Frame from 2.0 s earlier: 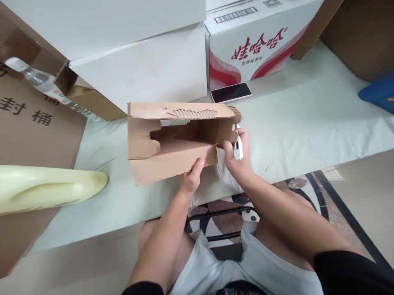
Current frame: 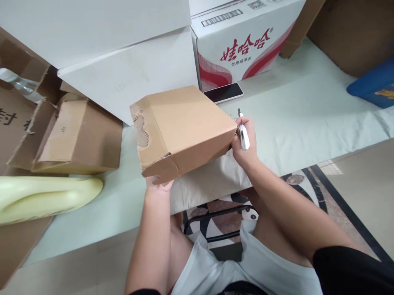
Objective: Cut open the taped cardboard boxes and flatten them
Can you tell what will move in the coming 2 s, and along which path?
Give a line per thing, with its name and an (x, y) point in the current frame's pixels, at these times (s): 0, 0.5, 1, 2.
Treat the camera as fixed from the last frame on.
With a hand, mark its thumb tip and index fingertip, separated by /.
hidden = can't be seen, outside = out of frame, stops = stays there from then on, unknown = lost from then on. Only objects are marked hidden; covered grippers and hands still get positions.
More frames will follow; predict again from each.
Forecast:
brown cardboard box with torn corrugated flap: (182, 133) (183, 136) (180, 137) (173, 135)
white utility knife: (243, 134) (246, 139) (239, 141) (247, 132)
left hand: (146, 147)/(159, 145) (146, 146)/(159, 145) (145, 151)/(157, 147) (144, 151)/(149, 146)
right hand: (230, 133)/(233, 129) (226, 134)/(231, 132) (221, 137)/(225, 137) (229, 129)/(240, 127)

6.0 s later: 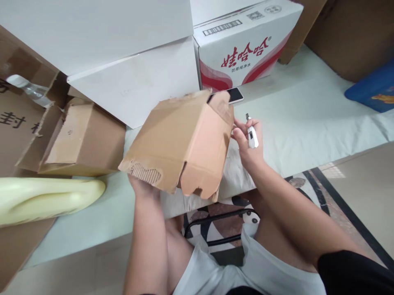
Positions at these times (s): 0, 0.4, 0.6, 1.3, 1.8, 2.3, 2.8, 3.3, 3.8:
brown cardboard box with torn corrugated flap: (182, 146) (184, 134) (185, 131) (190, 139) (177, 139) (186, 140) (193, 138) (189, 140) (188, 143)
white utility knife: (252, 134) (245, 134) (248, 134) (249, 134) (238, 136) (239, 135) (239, 136) (232, 137) (222, 146)
left hand: (130, 151)/(142, 141) (135, 157)/(148, 145) (116, 167)/(143, 144) (148, 159)/(152, 152) (132, 166)/(140, 149) (147, 160)/(152, 150) (162, 154)/(145, 142) (165, 153)/(155, 142) (167, 154)/(155, 143)
right hand: (234, 129)/(245, 129) (231, 127)/(238, 132) (232, 129)/(240, 129) (233, 128)/(238, 133) (218, 138)/(236, 131) (220, 136)/(239, 131) (221, 136)/(239, 131) (216, 143)/(228, 134) (216, 157)/(216, 146)

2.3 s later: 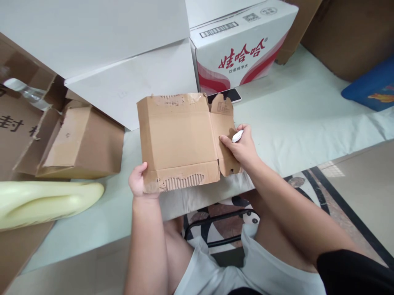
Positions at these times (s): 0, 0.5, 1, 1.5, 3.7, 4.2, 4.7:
brown cardboard box with torn corrugated flap: (185, 141) (191, 140) (187, 142) (186, 144) (205, 177) (214, 187) (196, 170)
white utility knife: (238, 136) (237, 136) (230, 138) (221, 146) hidden (250, 139) (243, 140)
left hand: (145, 162)/(150, 152) (160, 156)/(144, 144) (163, 155)/(153, 144) (166, 156)/(154, 144) unknown
right hand: (219, 137)/(238, 132) (219, 137)/(237, 131) (215, 144)/(226, 135) (215, 158)/(215, 147) (220, 164)/(215, 150) (225, 137)/(227, 143) (227, 148)/(229, 141)

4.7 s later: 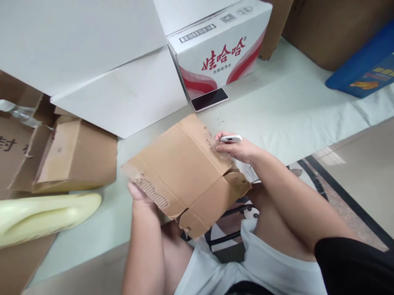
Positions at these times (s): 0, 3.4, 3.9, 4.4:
brown cardboard box with torn corrugated flap: (185, 174) (278, 4) (247, 41) (247, 41)
white utility knife: (230, 139) (335, 35) (295, 60) (228, 114)
right hand: (215, 149)/(218, 141) (298, 45)/(305, 32) (252, 70)/(265, 69) (208, 119)/(208, 122)

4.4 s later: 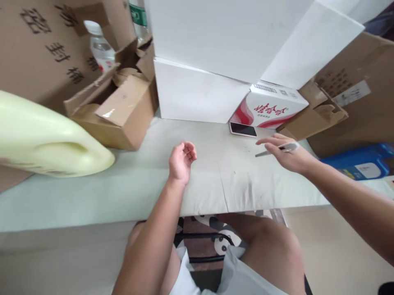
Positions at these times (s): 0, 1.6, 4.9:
white utility knife: (282, 148) (288, 214) (289, 193)
brown cardboard box with clear tape: (117, 111) (226, 176) (225, 154)
left hand: (183, 143)/(190, 147) (180, 146)/(179, 136) (238, 182)/(235, 161)
right hand: (264, 144)/(257, 145) (265, 189)/(262, 194) (256, 175)/(251, 169)

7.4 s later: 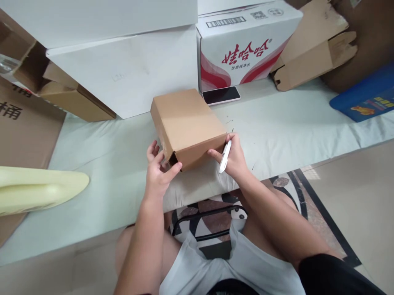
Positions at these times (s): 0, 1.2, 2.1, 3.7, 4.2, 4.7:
white utility knife: (225, 156) (228, 152) (249, 138) (258, 139) (255, 143) (253, 147)
brown cardboard box with clear tape: (188, 129) (194, 123) (188, 126) (180, 168) (186, 175) (193, 182)
left hand: (181, 164)/(173, 155) (169, 155)/(157, 164) (154, 175)/(158, 165) unknown
right hand: (208, 151)/(225, 143) (213, 145)/(233, 140) (227, 134)/(239, 137) (235, 132)/(240, 132) unknown

